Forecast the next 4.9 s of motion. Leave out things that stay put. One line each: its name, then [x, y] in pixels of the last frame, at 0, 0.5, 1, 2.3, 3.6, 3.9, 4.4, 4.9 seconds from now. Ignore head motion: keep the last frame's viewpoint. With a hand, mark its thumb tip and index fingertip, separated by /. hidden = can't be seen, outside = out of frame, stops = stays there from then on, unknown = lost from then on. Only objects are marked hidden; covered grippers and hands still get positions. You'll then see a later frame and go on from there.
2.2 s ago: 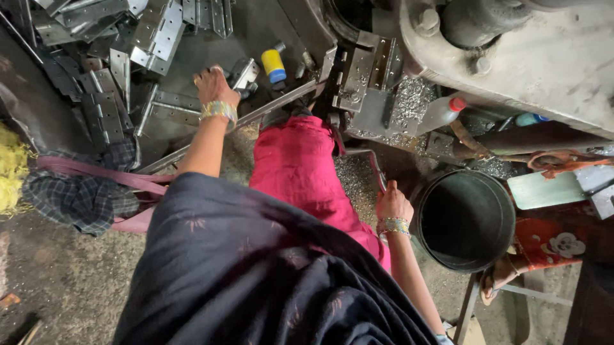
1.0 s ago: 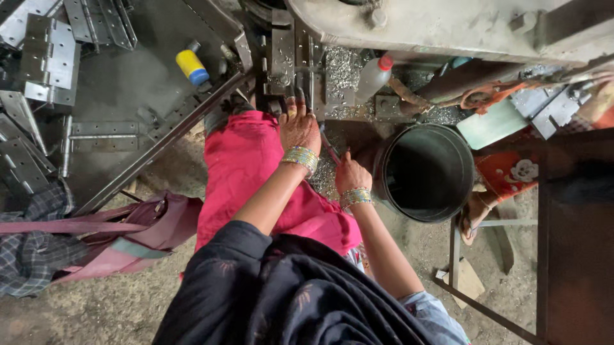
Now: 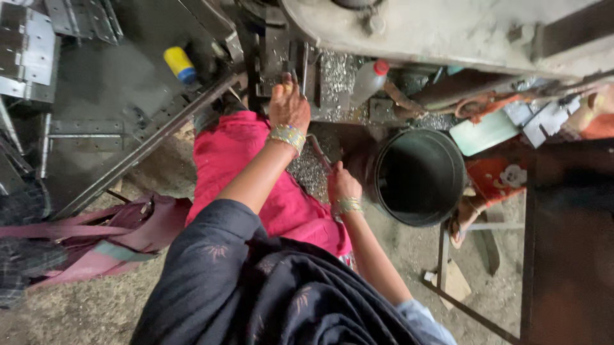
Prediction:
steel hinge: [304, 73] [303, 75] [304, 62] [304, 47] [306, 76] [306, 78] [303, 67] [302, 68]
left hand: [302, 97]/[296, 88] [297, 96]/[294, 89] [303, 91]/[296, 86] [299, 62]/[297, 53] [306, 93]/[303, 83] [302, 99]/[300, 89] [306, 101]/[297, 89] [298, 97]/[292, 87]

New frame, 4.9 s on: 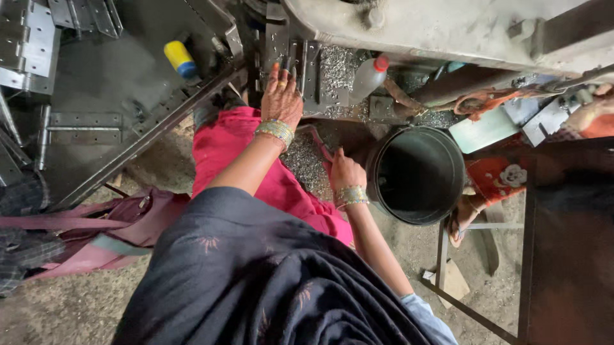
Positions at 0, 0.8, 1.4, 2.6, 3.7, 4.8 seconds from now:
steel hinge: [302, 67] [305, 49] [288, 39] hidden hidden hidden
steel hinge: [26, 48] [26, 48] [26, 48] [268, 83] [302, 69] [309, 49]
left hand: [298, 96]/[292, 87] [306, 71]/[300, 61] [299, 67]/[294, 48] [251, 85]/[258, 68] [302, 95]/[295, 86] [305, 57]/[300, 42]
right hand: [327, 168]/[341, 157] [327, 171]/[336, 167] [333, 178]/[340, 172] [334, 167]/[342, 166] [333, 178]/[342, 171] [322, 174]/[332, 165]

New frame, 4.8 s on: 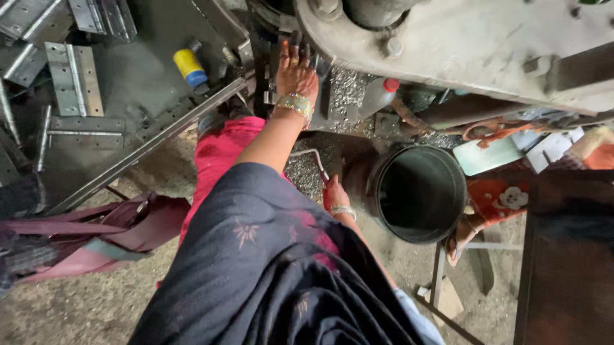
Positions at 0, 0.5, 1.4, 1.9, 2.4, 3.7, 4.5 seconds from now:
bent metal press lever with red grip: [321, 170] [326, 161] [323, 166] [322, 170] [323, 166] [278, 156] [278, 156]
steel hinge: [315, 59] [311, 118] [312, 85] [308, 77] [311, 74] hidden hidden
steel hinge: [75, 80] [75, 80] [75, 80] [75, 80] [75, 80] [75, 80] [106, 79]
left hand: [309, 66]/[305, 51] [302, 130]/[305, 121] [315, 107]/[308, 102] [307, 105]/[300, 97] [309, 112]/[303, 107] [183, 105]/[169, 91] [112, 95]/[105, 81]
right hand: [321, 184]/[331, 175] [334, 170]/[338, 169] [332, 175]/[339, 170] [328, 178]/[336, 170] [325, 183]/[333, 176] [285, 195]/[282, 168] [151, 268]/[135, 253]

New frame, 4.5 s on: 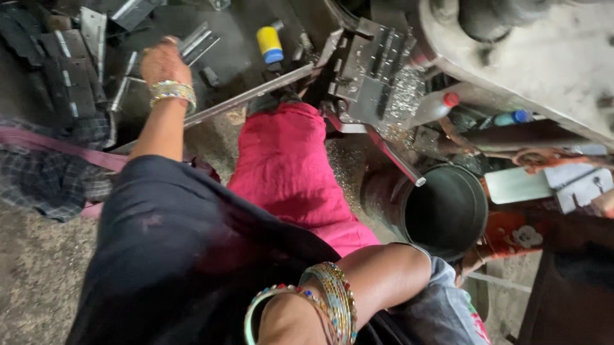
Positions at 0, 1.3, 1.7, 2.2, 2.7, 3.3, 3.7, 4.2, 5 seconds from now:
bent metal press lever with red grip: [389, 151] [362, 175] [361, 171] [363, 171] [366, 169] [385, 169] [382, 160] stops
steel hinge: [195, 46] [406, 99] [406, 79] [410, 72] [415, 58] [442, 87] [403, 116] [408, 135] [416, 106]
left hand: [175, 63]/[172, 48] [357, 117]/[355, 107] [365, 112]/[358, 103] [367, 98]/[363, 93] [372, 76]/[372, 61] [398, 104]/[400, 92] [359, 124]/[354, 112] [368, 137]/[355, 129] [367, 134]/[370, 117]
right hand: [256, 230]/[241, 213] [357, 190]/[366, 182] [360, 189]/[368, 183] [359, 193]/[368, 183] [362, 193]/[368, 185] [382, 175]/[386, 174] stops

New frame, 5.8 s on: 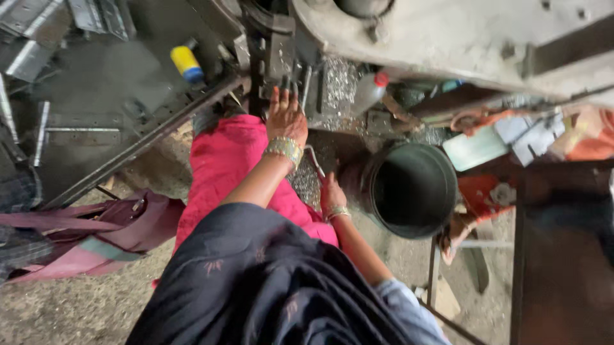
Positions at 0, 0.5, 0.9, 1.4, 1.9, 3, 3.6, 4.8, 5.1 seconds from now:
steel hinge: [305, 88] [307, 70] [311, 64] [299, 45] hidden hidden hidden hidden hidden
narrow steel hinge: [83, 129] [83, 129] [83, 129] [83, 129] [96, 141] [295, 95] [301, 87] [305, 63] [310, 52]
left hand: [303, 114]/[298, 102] [309, 103]/[300, 99] [309, 86]/[303, 72] [303, 65]/[296, 55] [89, 150]/[94, 123] [305, 114]/[299, 108] [301, 113]/[295, 105] [303, 86]/[298, 82] [308, 65]/[306, 49]
right hand: [327, 183]/[333, 173] [326, 184]/[334, 175] [325, 183]/[333, 177] [329, 186]/[337, 182] [332, 182]/[340, 177] [329, 169]/[333, 166] [326, 178]/[335, 172] [326, 184]/[335, 174] [328, 178]/[335, 170]

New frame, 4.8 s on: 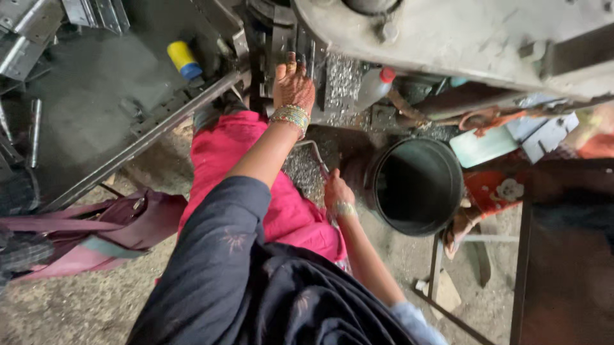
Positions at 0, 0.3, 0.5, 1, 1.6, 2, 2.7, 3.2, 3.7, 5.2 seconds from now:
bent metal press lever with red grip: [321, 164] [323, 164] [326, 163] [324, 157] [325, 146] [319, 165] [319, 167] [324, 160] [321, 167] [329, 151]
narrow steel hinge: [311, 61] [316, 50] [314, 53] [312, 89] [307, 85] [305, 85] [310, 65] [314, 37] [308, 54] hidden
left hand: [308, 85]/[303, 80] [314, 63]/[312, 46] [307, 73]/[307, 66] [321, 108]/[323, 99] [305, 111]/[301, 103] [303, 107]/[299, 98] [308, 91]/[304, 80] [307, 62]/[302, 53] [300, 85]/[296, 78] [168, 125]/[164, 116]
right hand: [329, 185]/[338, 174] [330, 178]/[338, 170] [334, 181]/[340, 173] [338, 171]/[342, 168] [338, 166]/[343, 162] [330, 186]/[337, 177] [326, 178]/[331, 173] [324, 178]/[333, 173] [327, 177]/[335, 173] [332, 165]/[346, 150]

